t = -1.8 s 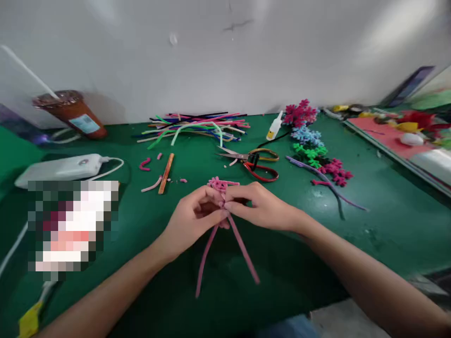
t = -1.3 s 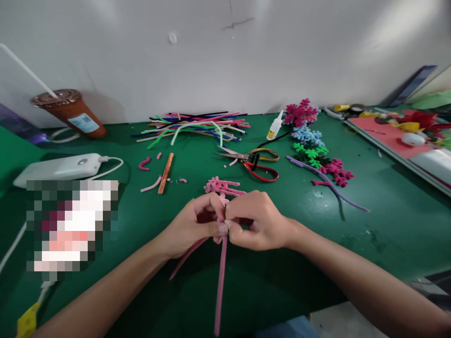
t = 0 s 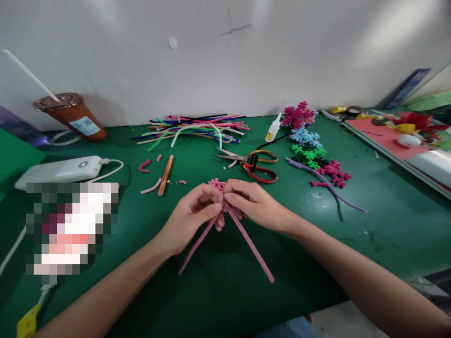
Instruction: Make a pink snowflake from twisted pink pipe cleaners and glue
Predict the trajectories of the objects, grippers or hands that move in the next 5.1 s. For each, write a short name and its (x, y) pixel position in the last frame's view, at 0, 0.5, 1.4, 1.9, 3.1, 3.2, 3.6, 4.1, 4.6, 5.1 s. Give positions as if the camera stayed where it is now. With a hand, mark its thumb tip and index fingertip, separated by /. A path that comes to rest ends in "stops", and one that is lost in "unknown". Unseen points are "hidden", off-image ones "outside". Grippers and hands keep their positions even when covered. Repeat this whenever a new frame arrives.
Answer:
left hand: (223, 205)/(221, 201) (211, 192)/(213, 190) (227, 208)/(219, 213) (228, 210)/(220, 215) (216, 196)/(216, 202) (215, 197)/(215, 205) (220, 199)/(219, 205) (221, 199)/(217, 207) (222, 201)/(218, 210) (221, 199)/(220, 206)
right hand: (225, 195)/(229, 206) (221, 208)/(225, 210) (223, 203)/(235, 219) (228, 198)/(241, 215) (220, 204)/(225, 215) (221, 206)/(226, 214) (229, 196)/(224, 202) (228, 196)/(225, 192) (228, 201)/(226, 202) (227, 197)/(230, 203)

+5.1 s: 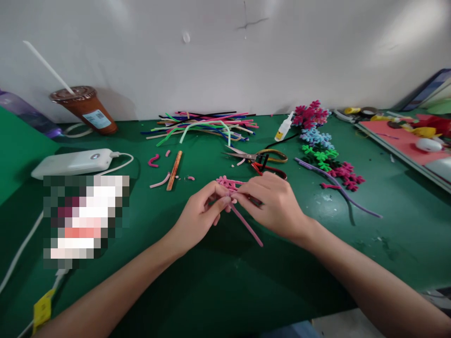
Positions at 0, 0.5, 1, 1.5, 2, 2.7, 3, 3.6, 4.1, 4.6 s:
left hand: (231, 196)/(230, 203) (231, 195)/(226, 201) (233, 197)/(224, 207) (234, 202)/(225, 211) (233, 204)/(223, 215) (228, 209)/(227, 216) (230, 198)/(223, 209) (234, 208)/(228, 217) (229, 205)/(227, 212) (228, 205)/(227, 212)
right hand: (238, 194)/(240, 200) (233, 198)/(233, 201) (234, 198)/(239, 202) (244, 202)/(236, 204) (239, 209)/(233, 208) (232, 204)/(244, 213) (233, 199)/(236, 208) (237, 206)/(253, 218) (232, 199)/(251, 219) (236, 200)/(255, 212)

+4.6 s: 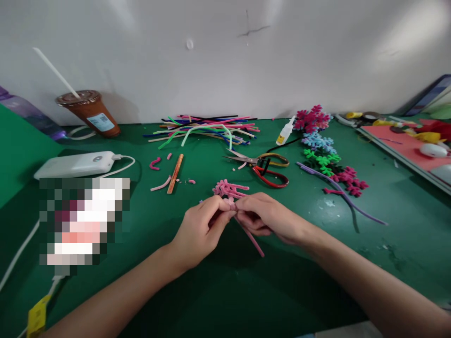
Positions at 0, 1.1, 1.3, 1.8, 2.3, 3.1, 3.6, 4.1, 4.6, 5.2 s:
long pink twisted pipe cleaner: (233, 207) (231, 206) (235, 207) (233, 209) (231, 205) (240, 212) (232, 202) (237, 214) (234, 207) (234, 213)
left hand: (229, 210)/(229, 217) (231, 204)/(230, 214) (232, 206)/(231, 215) (230, 201)/(227, 219) (228, 199)/(229, 211) (229, 216)/(239, 215) (231, 203)/(232, 206) (239, 216)/(231, 225) (238, 209)/(231, 211) (239, 214)/(235, 220)
right hand: (237, 205)/(257, 218) (234, 211)/(241, 220) (239, 214)/(250, 221) (242, 215)/(248, 222) (234, 208)/(234, 207) (237, 229)/(247, 235) (235, 204)/(236, 216) (234, 211)/(246, 220) (236, 198)/(243, 216) (240, 215)/(255, 224)

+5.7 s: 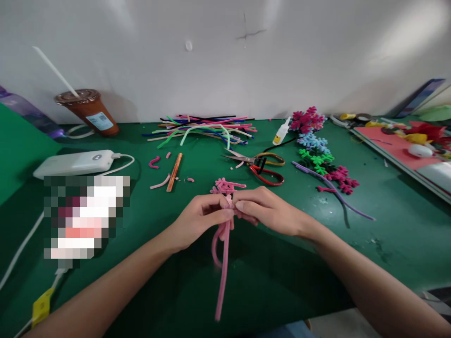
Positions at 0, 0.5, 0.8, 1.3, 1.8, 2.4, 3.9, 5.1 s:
long pink twisted pipe cleaner: (230, 208) (229, 211) (230, 206) (229, 205) (233, 205) (227, 201) stops
left hand: (235, 213)/(230, 221) (238, 220)/(229, 226) (234, 209)/(230, 216) (232, 205)/(225, 216) (226, 202)/(233, 201) (214, 207)/(225, 205) (227, 207)/(230, 203) (225, 201)/(222, 210)
right hand: (237, 205)/(246, 220) (234, 208)/(240, 219) (236, 195)/(244, 210) (233, 206)/(239, 218) (236, 203)/(249, 214) (236, 198)/(234, 218) (231, 199)/(241, 212) (229, 201)/(236, 215)

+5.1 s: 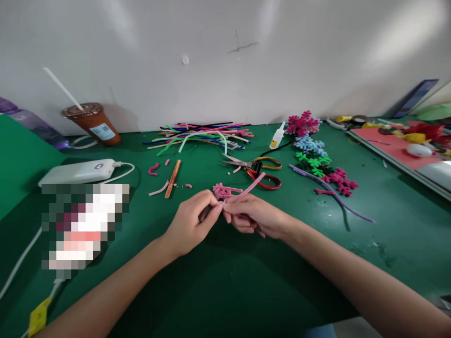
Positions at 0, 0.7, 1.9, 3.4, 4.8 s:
long pink twisted pipe cleaner: (223, 204) (225, 204) (224, 204) (223, 211) (228, 213)
left hand: (221, 206)/(218, 215) (219, 207)/(225, 208) (220, 202)/(219, 213) (224, 207)/(219, 220) (228, 215)/(227, 220)
right hand: (224, 207)/(232, 220) (226, 205)/(234, 219) (228, 201)/(227, 220) (222, 229)/(229, 240) (225, 211)/(236, 222)

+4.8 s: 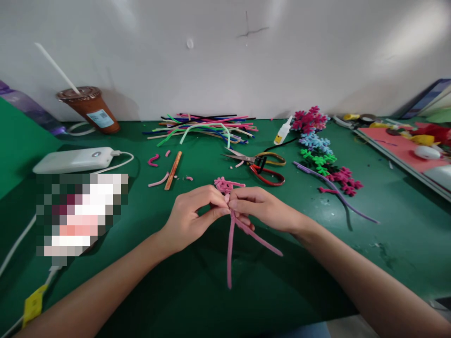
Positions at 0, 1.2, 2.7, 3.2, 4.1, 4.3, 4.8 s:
long pink twisted pipe cleaner: (230, 207) (223, 199) (224, 198) (223, 198) (223, 205) stops
left hand: (231, 209)/(230, 214) (227, 200)/(221, 210) (229, 197)/(224, 203) (230, 201)/(227, 202) (229, 213)/(224, 217) (232, 208)/(227, 212) (230, 212)/(223, 219)
right hand: (228, 205)/(239, 216) (234, 201)/(233, 207) (228, 199)/(237, 202) (227, 195)/(236, 200) (236, 210)/(233, 220) (238, 210)/(237, 219) (229, 215)/(236, 221)

